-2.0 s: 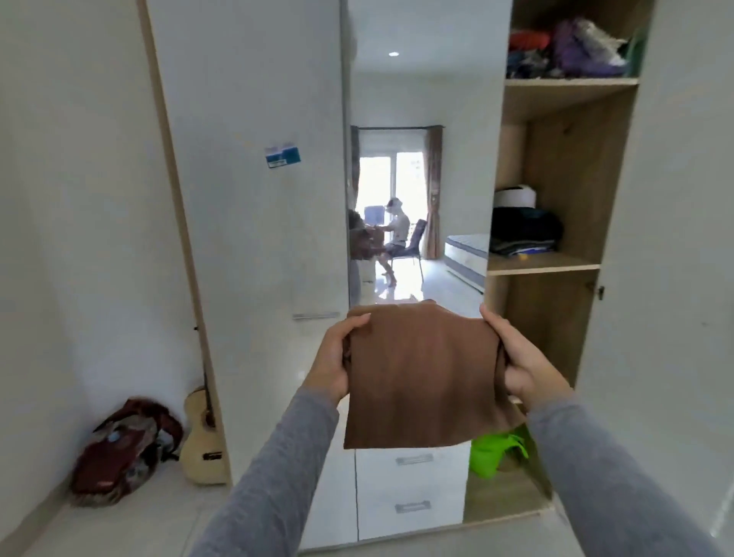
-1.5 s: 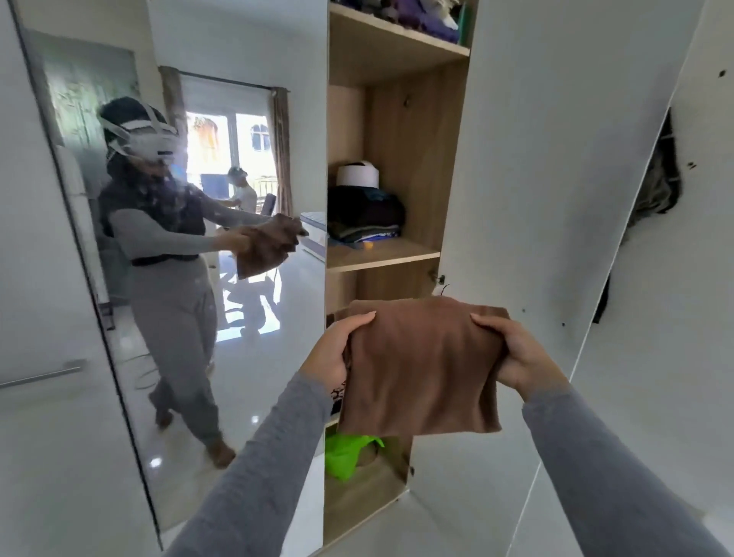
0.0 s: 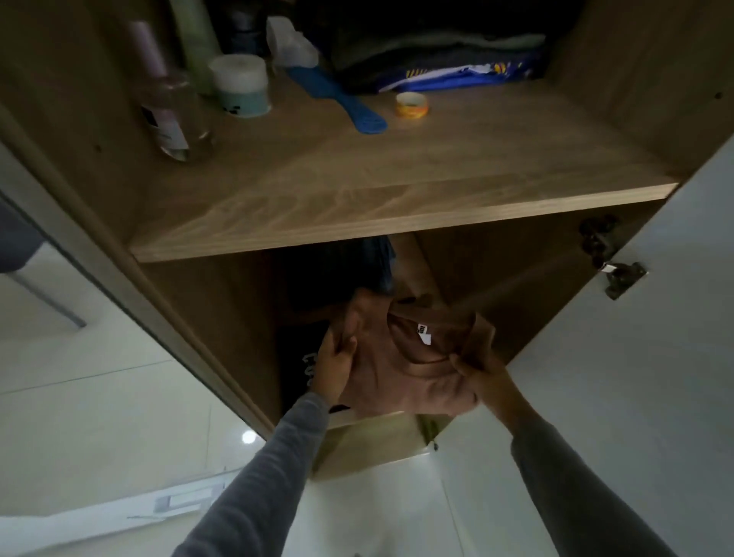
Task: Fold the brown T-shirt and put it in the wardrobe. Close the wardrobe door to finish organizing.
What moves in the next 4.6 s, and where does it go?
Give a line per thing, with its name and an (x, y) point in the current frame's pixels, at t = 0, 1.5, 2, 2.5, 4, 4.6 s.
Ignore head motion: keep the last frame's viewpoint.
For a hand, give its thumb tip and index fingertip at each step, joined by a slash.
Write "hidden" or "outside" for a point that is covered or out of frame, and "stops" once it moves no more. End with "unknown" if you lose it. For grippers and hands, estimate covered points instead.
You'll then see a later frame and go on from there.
brown T-shirt: (407, 362) (373, 305) (367, 352) (362, 368) stops
left hand: (356, 339)/(350, 323) (299, 293)/(299, 292) (307, 401)/(296, 402) (308, 400)/(284, 380) (334, 376)/(313, 358) (334, 494)/(315, 402)
right hand: (439, 354)/(452, 336) (428, 296)/(434, 287) (423, 378)/(423, 378) (437, 380)/(445, 369) (396, 375)/(393, 348) (478, 461)/(466, 429)

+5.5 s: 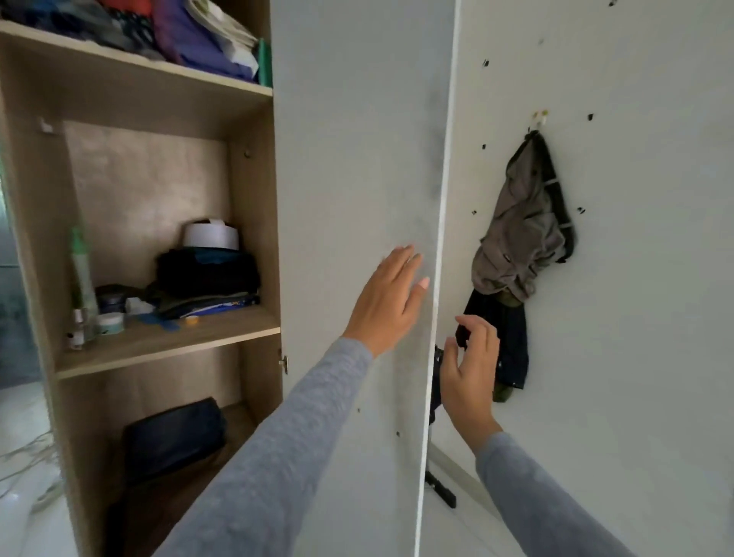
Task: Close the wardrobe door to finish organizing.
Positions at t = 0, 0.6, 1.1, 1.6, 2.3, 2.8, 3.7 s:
white wardrobe door: (356, 264) (366, 280) (298, 297) (214, 276) (179, 233) stops
left hand: (423, 277)/(419, 252) (435, 290)/(435, 258) (295, 298)/(298, 250) (113, 296)/(102, 247) (54, 261)/(31, 223) (50, 258)/(26, 225) (56, 261)/(29, 227)
right hand: (452, 338)/(455, 317) (425, 345)/(411, 344) (286, 385)/(289, 355) (145, 382)/(149, 341) (119, 268)/(118, 238) stops

